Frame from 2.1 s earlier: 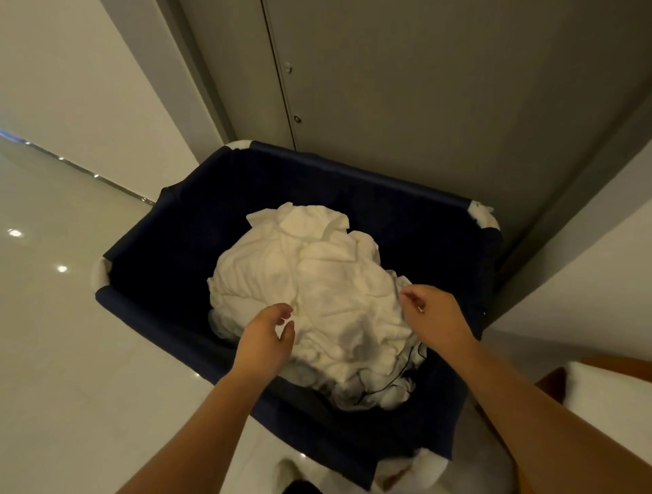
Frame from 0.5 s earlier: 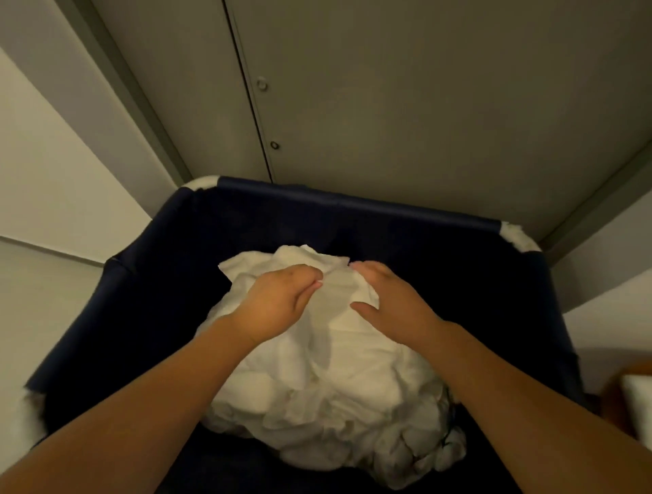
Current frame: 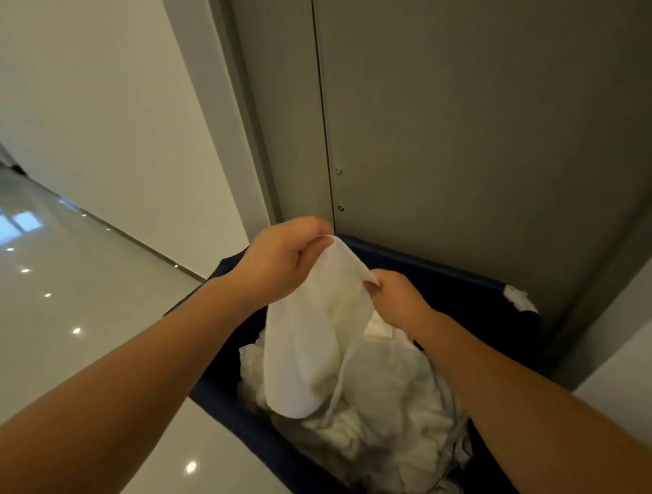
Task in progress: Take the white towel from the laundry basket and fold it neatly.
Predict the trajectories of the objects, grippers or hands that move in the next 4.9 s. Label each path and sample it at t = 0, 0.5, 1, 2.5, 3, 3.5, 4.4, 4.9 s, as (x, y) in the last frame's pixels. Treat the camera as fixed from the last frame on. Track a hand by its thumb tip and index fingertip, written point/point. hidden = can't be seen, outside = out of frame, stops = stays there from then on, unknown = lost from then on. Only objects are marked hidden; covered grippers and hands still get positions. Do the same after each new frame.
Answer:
white towel: (316, 331) (350, 284) (366, 328) (411, 356) (505, 282) outside hidden outside
left hand: (326, 234)/(328, 237) (320, 127)/(322, 133) (427, 138)/(422, 144) (435, 248)/(427, 210) (488, 368)/(466, 258) (631, 382)/(642, 370) unknown
right hand: (366, 280)/(361, 293) (487, 257)/(478, 260) (388, 200)/(400, 208) (426, 252)/(433, 250) outside unknown

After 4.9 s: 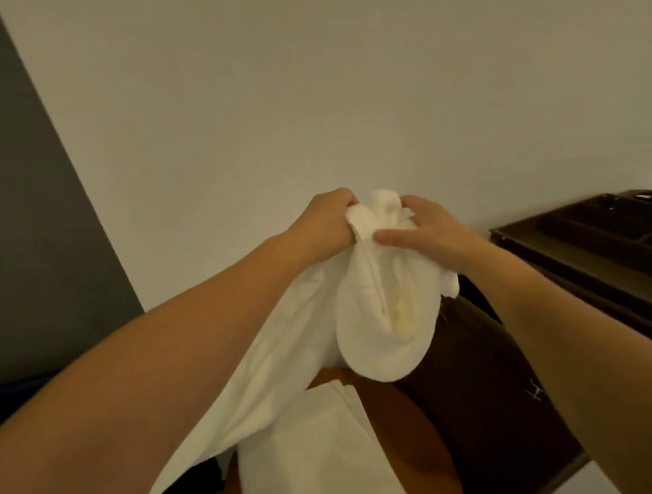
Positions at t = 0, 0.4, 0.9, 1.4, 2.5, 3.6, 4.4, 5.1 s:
white towel: (341, 311) (321, 318) (324, 267) (333, 300) (331, 355) (317, 440) (311, 458) (304, 464)
left hand: (362, 220)/(361, 208) (334, 247)/(324, 220) (250, 308)/(250, 299) (333, 222)/(330, 217) (272, 287)/(283, 274) (233, 314)/(237, 315) outside outside
right hand: (371, 227)/(384, 205) (338, 258)/(339, 244) (370, 212)/(379, 205) (416, 255)/(423, 240) (361, 220)/(364, 222) (310, 290)/(310, 275) (347, 392)/(365, 404) (339, 447)/(325, 411)

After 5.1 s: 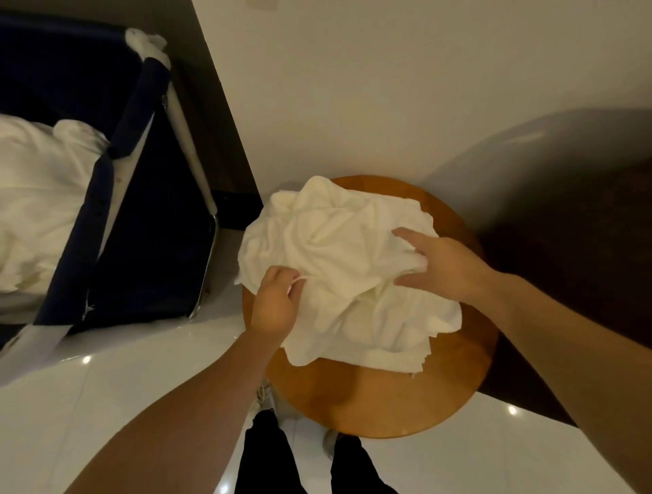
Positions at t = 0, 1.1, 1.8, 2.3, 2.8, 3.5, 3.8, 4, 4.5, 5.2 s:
white towel: (341, 265) (354, 261) (473, 217) (456, 131) (506, 5) (410, 203) (613, 244) outside outside (458, 235)
left hand: (298, 276)/(297, 275) (280, 276)/(281, 278) outside unknown
right hand: (391, 273)/(393, 227) (459, 208)/(460, 198) unknown

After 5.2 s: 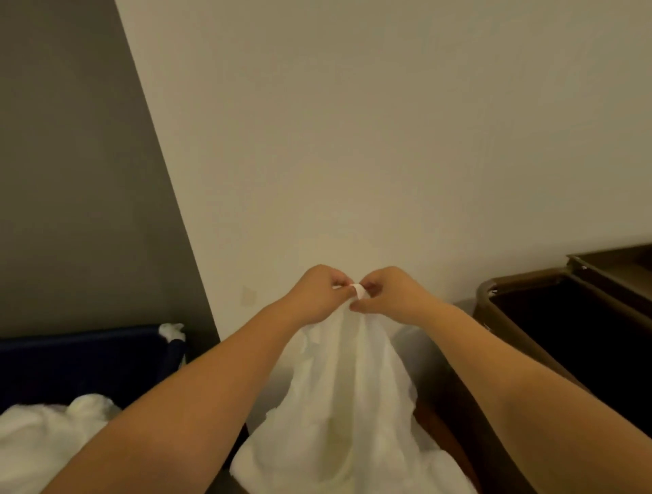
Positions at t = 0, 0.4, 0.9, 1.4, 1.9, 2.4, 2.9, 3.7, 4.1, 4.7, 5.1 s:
white towel: (346, 407) (343, 416) (355, 402) (342, 419) (334, 407) (326, 409) (335, 385) (330, 402) (328, 394) (333, 393) (341, 390)
left hand: (355, 287)/(357, 294) (309, 290)/(308, 290) (310, 277)/(319, 297) (343, 308)/(342, 306) (333, 314)/(340, 309) (322, 326)/(330, 316) (317, 254)/(328, 287) (324, 279)/(331, 283) (316, 278)/(320, 282) (331, 262)/(324, 285) (343, 275)/(335, 272)
right hand: (351, 305)/(358, 302) (357, 305)/(356, 308) (387, 238)/(393, 243) (340, 340)/(348, 340) (342, 336)/(331, 310) (336, 316)/(327, 314) (355, 286)/(349, 282) (336, 294)/(322, 295) (351, 275)/(338, 276) (329, 292)/(332, 280) (354, 276)/(340, 275)

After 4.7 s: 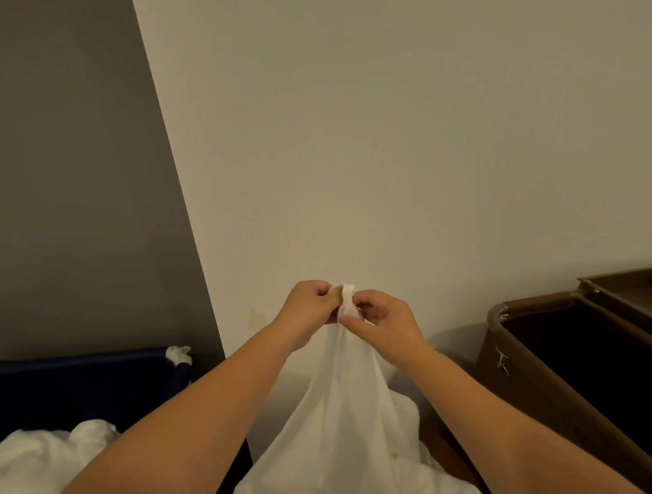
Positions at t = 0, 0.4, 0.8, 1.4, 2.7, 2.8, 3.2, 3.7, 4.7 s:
white towel: (346, 423) (354, 421) (364, 419) (382, 399) (337, 260) (323, 259) (302, 256) (313, 280) (334, 337)
left hand: (342, 287)/(335, 310) (354, 301)/(346, 297) (366, 295)/(364, 289) (398, 233)/(397, 238) (317, 1)/(315, 2) outside outside (166, 33)/(172, 32) (340, 244)/(326, 238)
right hand: (341, 318)/(344, 306) (366, 301)/(352, 301) (368, 288)/(360, 286) (395, 268)/(399, 265) (390, 241)/(396, 250) (370, 267)/(381, 273) (381, 241)/(392, 252) (399, 222)/(416, 245) (341, 220)/(363, 224)

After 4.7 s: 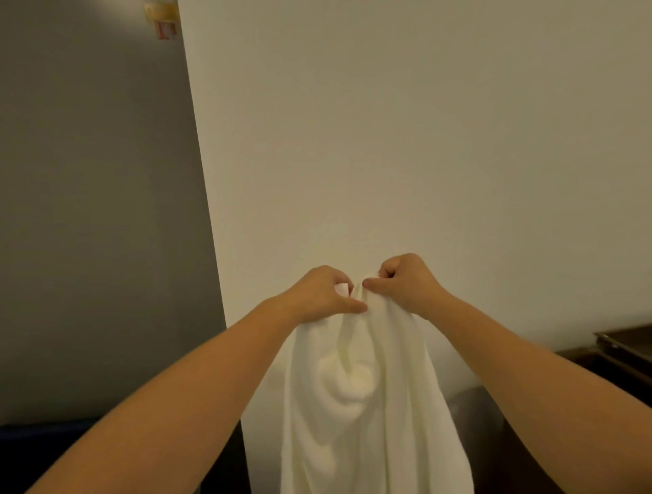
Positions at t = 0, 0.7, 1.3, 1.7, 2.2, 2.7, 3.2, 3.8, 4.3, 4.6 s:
white towel: (367, 397) (357, 399) (352, 390) (337, 391) (332, 386) (326, 379) (307, 391) (305, 430) (320, 461) (324, 472)
left hand: (368, 305)/(354, 300) (335, 244)/(335, 247) (335, 238)/(335, 240) (321, 238)/(322, 241) (303, 224)/(302, 226) (271, 232)/(271, 234) (235, 245)/(234, 247) (215, 290)/(202, 291) (324, 333)/(318, 330) (332, 337)/(324, 337)
right hand: (367, 283)/(388, 287) (396, 336)/(399, 333) (391, 333)/(372, 313) (383, 376)/(400, 368) (406, 391)/(417, 395) (426, 365)/(433, 370) (421, 343)/(426, 350) (437, 309)/(448, 315) (346, 332)/(346, 327) (339, 335)/(336, 327)

